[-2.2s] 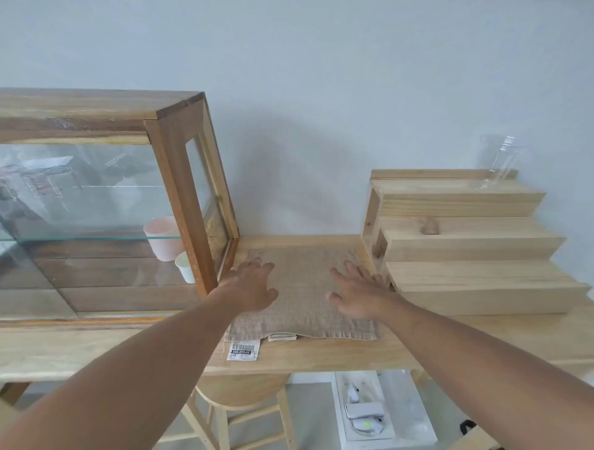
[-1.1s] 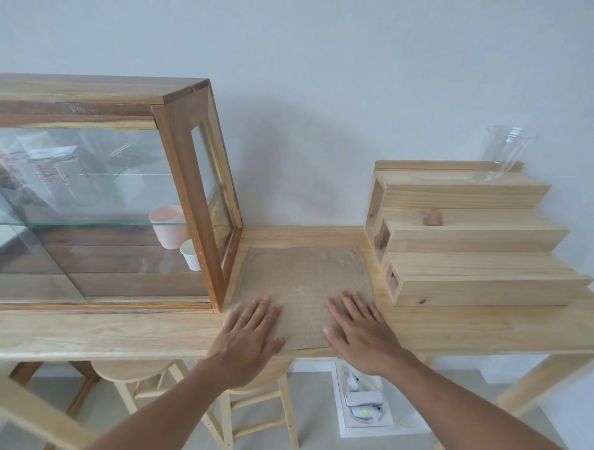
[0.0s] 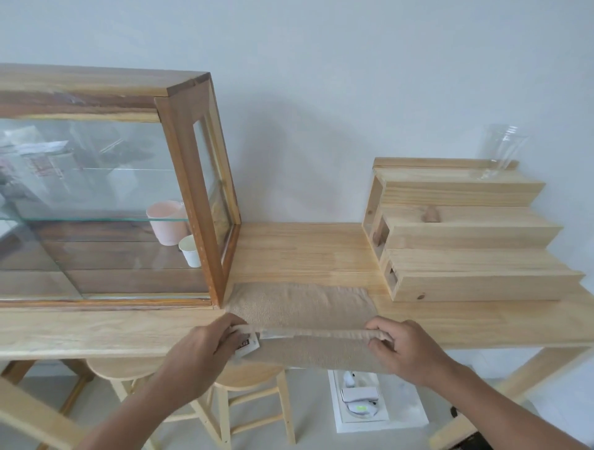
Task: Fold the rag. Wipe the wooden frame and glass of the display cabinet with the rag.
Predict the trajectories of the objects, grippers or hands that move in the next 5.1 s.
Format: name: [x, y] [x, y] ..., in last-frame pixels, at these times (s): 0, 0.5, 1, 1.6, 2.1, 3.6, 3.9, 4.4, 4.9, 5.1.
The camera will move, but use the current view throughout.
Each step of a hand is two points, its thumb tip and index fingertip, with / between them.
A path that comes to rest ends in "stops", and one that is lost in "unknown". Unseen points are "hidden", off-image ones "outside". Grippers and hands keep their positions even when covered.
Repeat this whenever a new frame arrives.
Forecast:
beige rag with white tags: [303, 327] [311, 316] [312, 315] [308, 315] [311, 280] [168, 226] [130, 188] [118, 181] [119, 184] [100, 180]
left hand: [240, 333]/[244, 335] [253, 276]/[252, 277] [272, 295]/[270, 278] [294, 332]/[300, 314] [298, 292]/[306, 277] [82, 71]/[100, 74] [64, 81]/[87, 77] [66, 89]/[90, 79] [24, 92]/[40, 74] [11, 96]/[28, 72]
right hand: [371, 339]/[368, 345] [369, 295]/[379, 306] [359, 299]/[362, 286] [327, 351]/[328, 353] [307, 275]/[301, 281] [178, 184]/[179, 182] [144, 137]/[146, 141] [144, 124]/[133, 146] [133, 123]/[128, 126] [100, 110]/[99, 111]

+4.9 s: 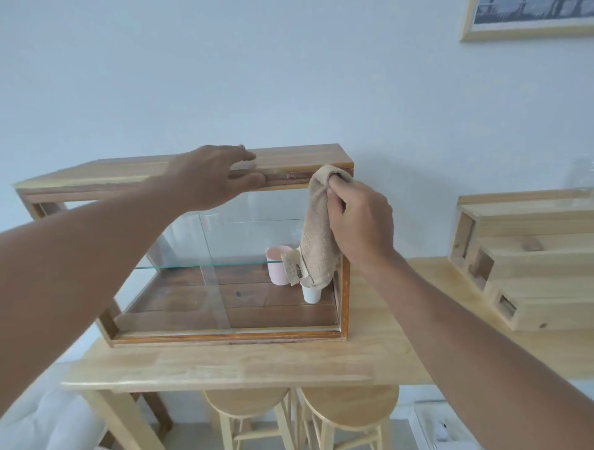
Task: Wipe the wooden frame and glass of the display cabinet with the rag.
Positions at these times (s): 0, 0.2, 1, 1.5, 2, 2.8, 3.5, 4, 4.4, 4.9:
beige rag with white tags: [318, 232] [305, 230] [305, 268] [295, 262] [301, 271] [299, 320] [308, 336] [257, 276] [294, 292] [214, 253]
left hand: [261, 174]/[254, 161] [253, 178]/[246, 160] [249, 180]/[239, 172] [252, 181]/[240, 168] [250, 180]/[241, 162] [251, 178]/[242, 162] [250, 177]/[241, 161] [212, 182]/[219, 162] [159, 180]/[165, 170] [157, 176]/[166, 166]
right hand: [337, 188]/[327, 190] [315, 182]/[309, 182] [333, 237]/[327, 248] [323, 230]/[321, 219] [325, 244]/[326, 236] [321, 297]/[321, 289] [321, 335]/[326, 330] [267, 244]/[271, 234] [304, 271]/[311, 262] [220, 220]/[225, 209]

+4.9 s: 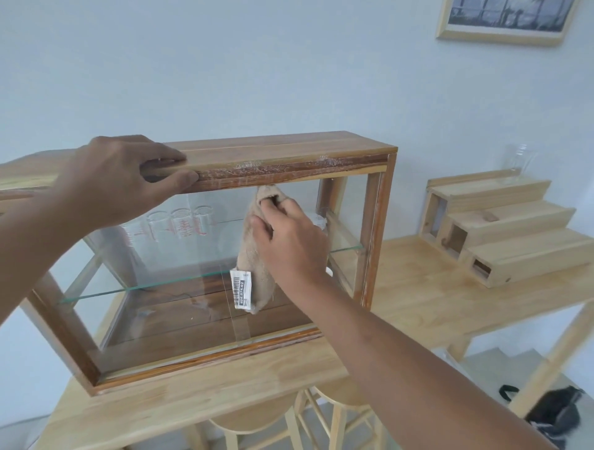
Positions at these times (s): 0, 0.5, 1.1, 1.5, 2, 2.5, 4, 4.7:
beige rag with white tags: [253, 255] [323, 254] [261, 296] [248, 307] [326, 324] [249, 335] [308, 298] [271, 354]
left hand: [192, 167]/[185, 156] [192, 167]/[185, 155] [190, 168]/[185, 155] [189, 166]/[183, 155] [191, 165]/[183, 153] [192, 165]/[180, 151] [189, 168]/[178, 153] [177, 175]/[180, 155]
right hand: [257, 217]/[260, 204] [337, 226]/[345, 219] [266, 270]/[276, 252] [252, 287]/[254, 269] [334, 303]/[340, 286] [252, 321]/[258, 302] [320, 272]/[330, 261] [287, 335]/[294, 346]

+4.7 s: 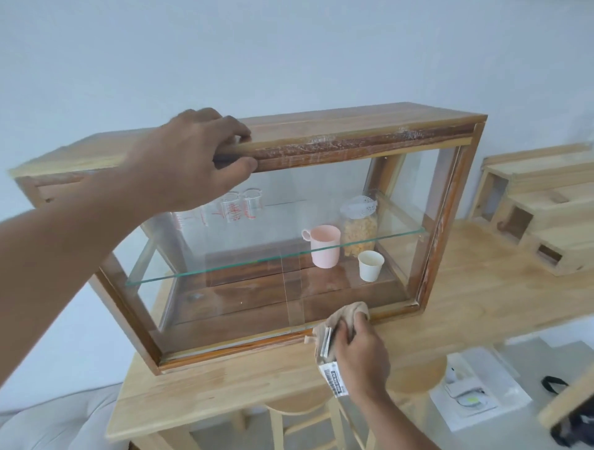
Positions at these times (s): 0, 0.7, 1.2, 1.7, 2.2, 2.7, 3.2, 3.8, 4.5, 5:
beige rag with white tags: [328, 341] [256, 270] [247, 283] [202, 263] [81, 327] [133, 338] [175, 310] [202, 280] [190, 333] [273, 354]
left hand: [250, 153]/[247, 132] [118, 161]/[127, 148] [98, 165]/[113, 150] [103, 162]/[113, 147] [104, 161]/[112, 147] [105, 158]/[111, 146] [107, 159]/[113, 145] [107, 154]/[110, 139] stops
right hand: [343, 323]/[352, 334] [269, 220]/[281, 218] [256, 255]/[259, 241] [212, 208]/[225, 193] [65, 235]/[64, 221] [143, 319]/[135, 312] [192, 293]/[184, 295] [218, 246]/[215, 241] [197, 303]/[198, 305] [286, 325]/[293, 320]

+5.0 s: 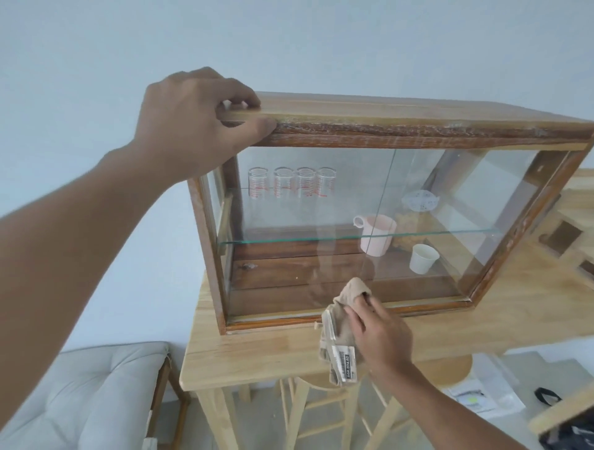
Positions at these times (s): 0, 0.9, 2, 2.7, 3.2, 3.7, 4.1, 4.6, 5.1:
beige rag with white tags: [339, 329] [254, 321] [349, 349] [260, 405] [343, 371] [309, 378] [337, 379] [468, 347] [289, 391]
left hand: [269, 110]/[258, 95] [269, 111]/[257, 98] [268, 108]/[258, 94] [206, 335]/[200, 325] [219, 355]/[212, 344] [219, 356]/[215, 343] [219, 357]/[212, 339] [221, 355]/[215, 339] [219, 359]/[215, 344]
right hand: [354, 304]/[360, 300] [257, 302]/[257, 296] [356, 324]/[350, 312] [235, 352]/[228, 338] [341, 332]/[330, 319] [310, 335]/[293, 315] [331, 334]/[319, 321] [472, 320]/[470, 309] [293, 354]/[285, 334]

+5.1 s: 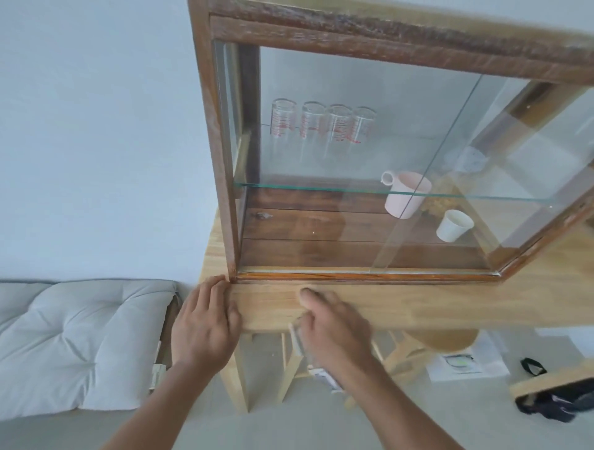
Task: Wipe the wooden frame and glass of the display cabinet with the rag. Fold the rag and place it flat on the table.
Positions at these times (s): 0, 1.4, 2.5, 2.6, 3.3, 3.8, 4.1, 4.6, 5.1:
beige rag with white tags: [302, 345] [463, 340] [420, 343] [440, 348] outside outside outside outside outside
left hand: [231, 306]/[227, 290] [237, 304]/[224, 285] [310, 355]/[297, 333] [364, 368]/[352, 348] outside outside outside outside outside/[562, 182]
right hand: [308, 310]/[301, 289] [482, 314]/[472, 300] [446, 324]/[444, 299] [469, 331]/[466, 307] outside outside outside outside outside

